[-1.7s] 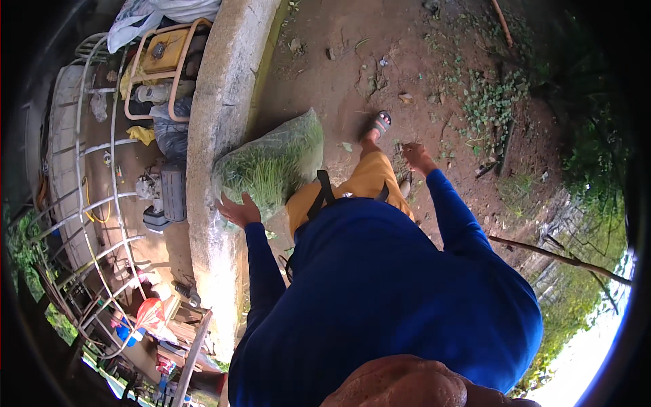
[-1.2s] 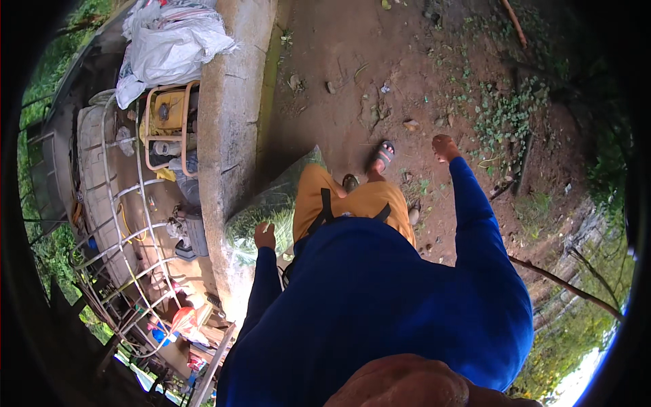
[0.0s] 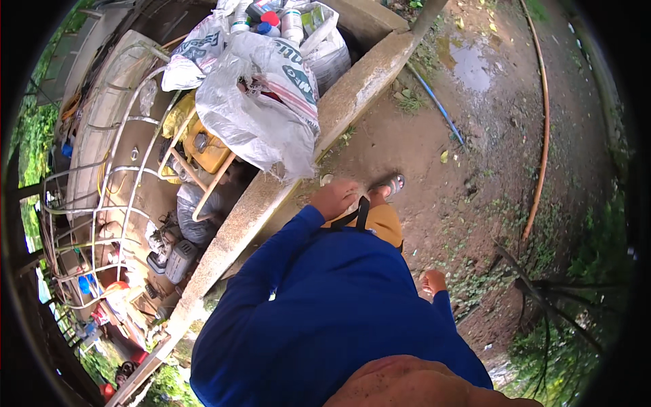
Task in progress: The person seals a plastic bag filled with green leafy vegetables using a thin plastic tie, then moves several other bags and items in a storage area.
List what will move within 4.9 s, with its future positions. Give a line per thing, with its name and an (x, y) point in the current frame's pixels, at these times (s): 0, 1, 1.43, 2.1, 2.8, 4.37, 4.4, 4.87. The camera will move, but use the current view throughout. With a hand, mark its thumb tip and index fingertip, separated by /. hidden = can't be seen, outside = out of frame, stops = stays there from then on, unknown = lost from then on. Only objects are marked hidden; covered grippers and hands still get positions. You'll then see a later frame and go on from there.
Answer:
left hand: (354, 197)/(355, 187) (387, 111)/(386, 108) (362, 77)/(356, 71) (322, 41)/(315, 40) (288, 30)/(271, 28) unknown
right hand: (426, 272)/(428, 276) (451, 123)/(451, 128) (426, 84)/(425, 83) (372, 43)/(372, 43) (375, 41)/(376, 42) (381, 43)/(380, 43) stops

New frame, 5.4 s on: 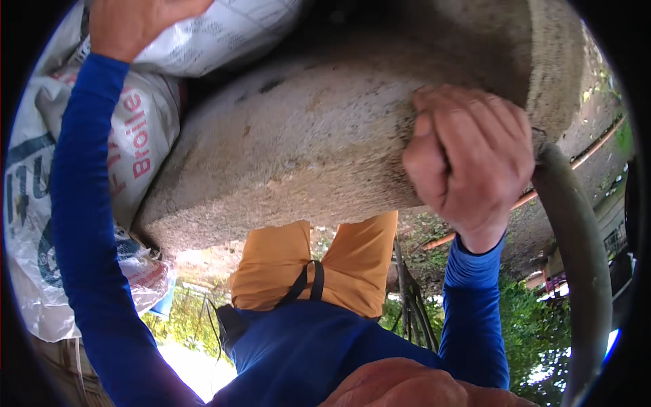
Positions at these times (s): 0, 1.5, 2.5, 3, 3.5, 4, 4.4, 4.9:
right hand: (429, 114)/(434, 111) (408, 69)/(427, 84) (416, 77)/(429, 91) (410, 82)/(418, 88) (416, 79)/(426, 90) (414, 81)/(424, 90) (419, 83)/(426, 90) (419, 85)/(431, 91)

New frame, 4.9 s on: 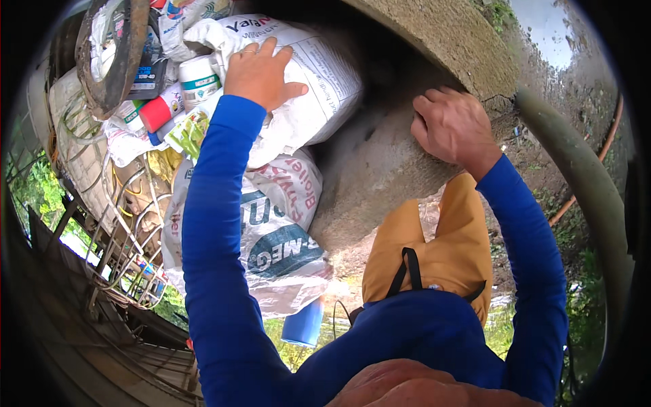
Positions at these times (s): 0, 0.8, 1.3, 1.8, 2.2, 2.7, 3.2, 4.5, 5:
white YaraMila sack of containers: (290, 86) (311, 75) (301, 95) (212, 169) (209, 163) (218, 152) (197, 255) stops
white B-MEG feed sack: (267, 229) (267, 229) (267, 229) (267, 229) (267, 229) (267, 229) (267, 229) (267, 229) (252, 219)
green printed pouch: (190, 132) (190, 132) (190, 132) (190, 132) (190, 132) (190, 132) (190, 132) (206, 117) (227, 132)
left hand: (300, 83)/(286, 47) (299, 101)/(282, 61) (296, 85)/(283, 51) (336, 117)/(306, 82) (292, 141)/(255, 116) (307, 174)/(304, 159) (282, 142)/(237, 129) (225, 135)/(199, 134) (253, 269)/(208, 289)
right hand: (422, 117)/(431, 115) (421, 123)/(429, 116) (422, 119)/(431, 116) (422, 110)/(427, 106) (426, 107)/(428, 100) (423, 105)/(424, 96) (425, 104)/(431, 99) (419, 108)/(427, 101) (420, 102)/(426, 94)

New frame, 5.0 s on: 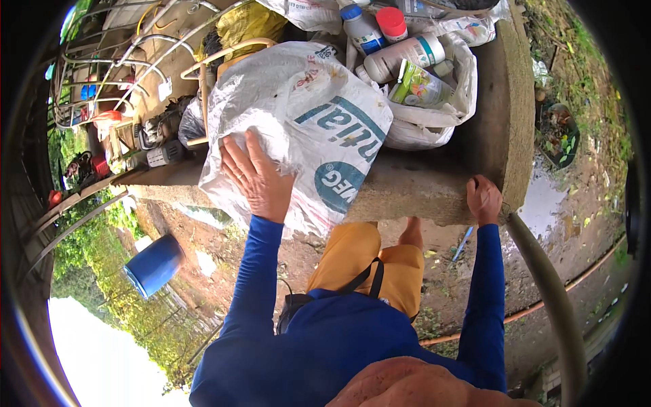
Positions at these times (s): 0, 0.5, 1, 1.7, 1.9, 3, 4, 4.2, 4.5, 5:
white B-MEG feed sack: (300, 132) (302, 142) (310, 140) (299, 194) (298, 190) (312, 108) (337, 99) (328, 105) (321, 102) (321, 102)
left hand: (294, 162)/(252, 129) (264, 127)/(239, 88) (268, 198)/(226, 193) (177, 201)/(167, 180) (184, 204)/(171, 184) (369, 144)/(360, 124) (200, 184)/(195, 192) (203, 184)/(198, 188) stops
right hand: (475, 181)/(476, 180) (433, 179)/(449, 158) (361, 149)/(365, 127) (401, 168)/(403, 135) (397, 174)/(406, 144) (323, 124)/(344, 107) (384, 77)/(385, 66) (383, 83)/(393, 66) (328, 72)/(341, 45) (256, 161)/(256, 158)

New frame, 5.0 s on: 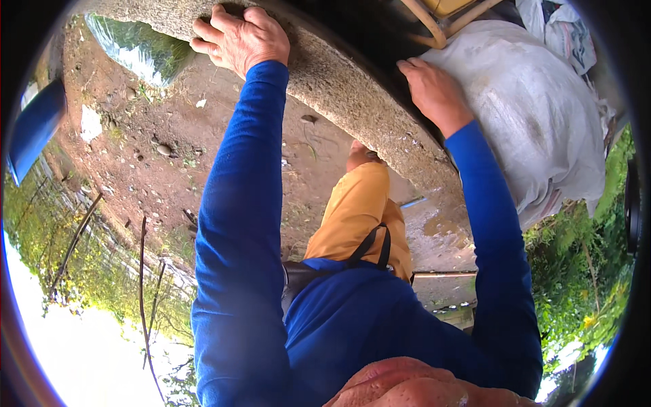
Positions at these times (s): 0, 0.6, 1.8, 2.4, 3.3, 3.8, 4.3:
left hand: (250, 11)/(219, 9) (258, 8)/(224, 5) outside outside outside outside outside
right hand: (416, 78)/(409, 69) (407, 80)/(408, 90) (405, 87)/(405, 92) outside (338, 6)/(338, 3) unknown

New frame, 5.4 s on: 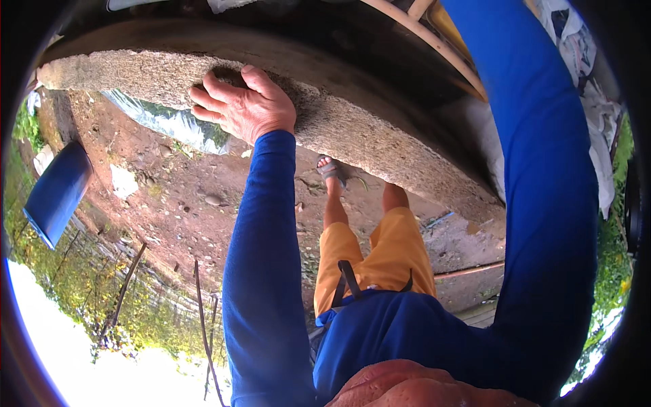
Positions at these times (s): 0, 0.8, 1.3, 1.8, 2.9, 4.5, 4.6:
translucent white plastic bag: (232, 4) outside stops
left hand: (251, 68)/(206, 76) (258, 58)/(216, 63) (235, 88)/(193, 91) (279, 256)/(281, 256) (243, 294)/(238, 282) (268, 253)/(268, 249) (266, 245)/(266, 240)
right hand: outside (434, 141)/(442, 129) (425, 121)/(430, 120) (443, 92)/(454, 90) (254, 286)/(240, 266) (414, 225)/(417, 217) (414, 226)/(417, 221)

